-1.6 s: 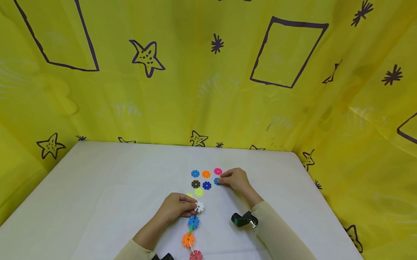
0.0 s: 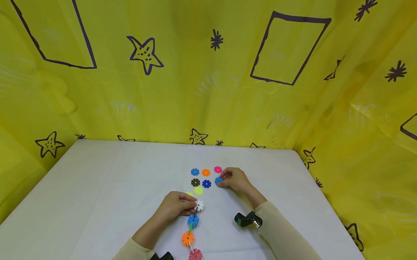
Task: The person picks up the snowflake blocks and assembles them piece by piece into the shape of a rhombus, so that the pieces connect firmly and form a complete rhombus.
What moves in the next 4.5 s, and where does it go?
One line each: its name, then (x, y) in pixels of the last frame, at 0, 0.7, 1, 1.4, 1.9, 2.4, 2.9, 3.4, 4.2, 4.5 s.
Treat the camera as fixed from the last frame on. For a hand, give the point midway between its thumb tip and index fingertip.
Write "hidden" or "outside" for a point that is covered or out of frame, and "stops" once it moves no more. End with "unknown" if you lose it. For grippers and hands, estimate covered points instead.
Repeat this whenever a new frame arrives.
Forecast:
multicolored chain of snowflake blocks: (193, 222) (193, 222) (193, 222) (193, 222) (192, 222) (193, 222) (192, 223) (193, 224) (188, 229) (186, 230)
light blue snowflake block: (219, 181) (218, 186) (215, 194) (212, 202) (208, 207) (206, 207) (204, 209) (203, 207) (199, 212) (196, 212)
right hand: (222, 182) (221, 185) (218, 194) (216, 202) (212, 209) (210, 210) (208, 210) (207, 211) (203, 213) (203, 212)

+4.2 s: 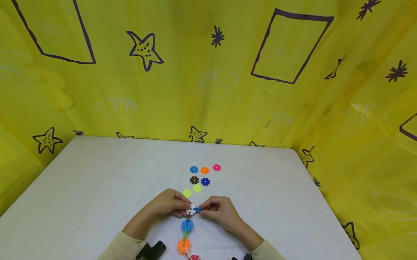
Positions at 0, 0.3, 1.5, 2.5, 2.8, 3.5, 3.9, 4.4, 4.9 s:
multicolored chain of snowflake blocks: (187, 227) (185, 228) (178, 232) stops
light blue snowflake block: (197, 210) (195, 210) (186, 213) stops
neon yellow snowflake block: (187, 193) (187, 193) (186, 194) (186, 194) (187, 194) (196, 201) (197, 208) (195, 213) (194, 215)
left hand: (194, 208) (191, 208) (180, 213) (180, 213) unknown
right hand: (201, 211) (202, 210) (190, 192) (188, 195) (189, 195) (198, 199) (200, 206) (198, 211) (197, 211)

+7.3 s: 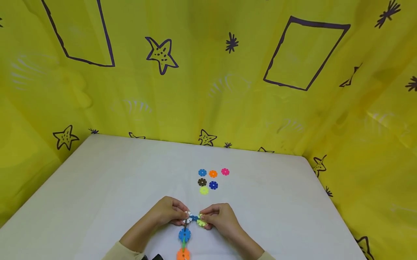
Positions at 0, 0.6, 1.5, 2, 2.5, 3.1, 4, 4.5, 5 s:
multicolored chain of snowflake blocks: (184, 236) (183, 234) (183, 234) (185, 224) (193, 223) (194, 226) (195, 231) stops
light blue snowflake block: (194, 218) (192, 215) (192, 216) (191, 206) (191, 205) (189, 208) (189, 213) stops
neon yellow snowflake block: (201, 220) (200, 216) (201, 217) (199, 207) (197, 202) (195, 204) (193, 209) stops
left hand: (192, 217) (190, 214) (189, 214) (188, 206) (186, 206) (196, 202) (195, 208) stops
right hand: (202, 217) (205, 214) (203, 259) (206, 243) (221, 226) (221, 225) (220, 185) (217, 186) (217, 187)

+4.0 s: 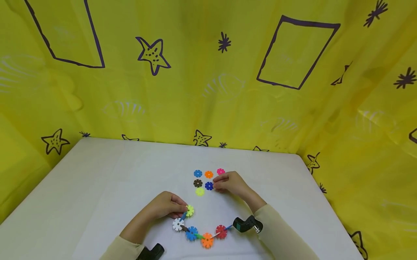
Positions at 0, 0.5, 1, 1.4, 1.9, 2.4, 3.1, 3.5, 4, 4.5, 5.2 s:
multicolored chain of snowflake blocks: (192, 233) (192, 233) (191, 234) (191, 234) (195, 237) (196, 238) (199, 240) (199, 239) (199, 239) (199, 239) (201, 242)
light blue snowflake block: (184, 215) (185, 215) (184, 215) (184, 215) (189, 217) (191, 218) (194, 219) stops
neon yellow snowflake block: (189, 211) (189, 210) (189, 210) (190, 210) (195, 213) (197, 214) (201, 215) stops
dark blue snowflake block: (209, 186) (209, 186) (209, 187) (211, 189) (212, 205) (213, 208) (210, 209) stops
left hand: (191, 210) (191, 210) (191, 210) (191, 209) (196, 211) (199, 212) (202, 213) stops
right hand: (216, 185) (213, 186) (213, 187) (215, 189) (214, 205) (215, 208) (211, 208) stops

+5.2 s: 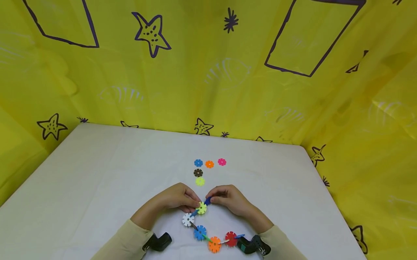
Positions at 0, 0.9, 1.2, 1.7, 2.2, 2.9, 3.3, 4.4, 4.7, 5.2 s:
multicolored chain of snowflake blocks: (200, 233) (198, 232) (196, 233) (197, 232) (197, 234) (193, 233) (189, 234) stops
dark blue snowflake block: (208, 201) (207, 202) (205, 204) (206, 202) (206, 203) (203, 203) (200, 203) stops
right hand: (211, 199) (210, 202) (208, 203) (208, 202) (208, 202) (217, 191) (226, 171) (226, 164) (228, 163) (227, 167)

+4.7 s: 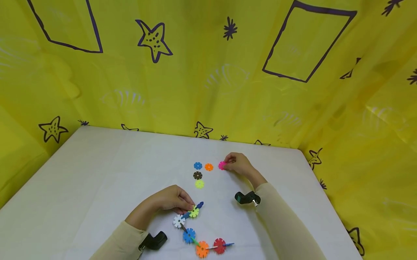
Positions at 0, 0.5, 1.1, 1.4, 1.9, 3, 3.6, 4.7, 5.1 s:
pink snowflake block: (222, 165) (222, 172) (219, 181) (216, 186) (210, 194) (207, 199) stops
right hand: (227, 165) (226, 170) (222, 179) (219, 184) (213, 192) (209, 197) stops

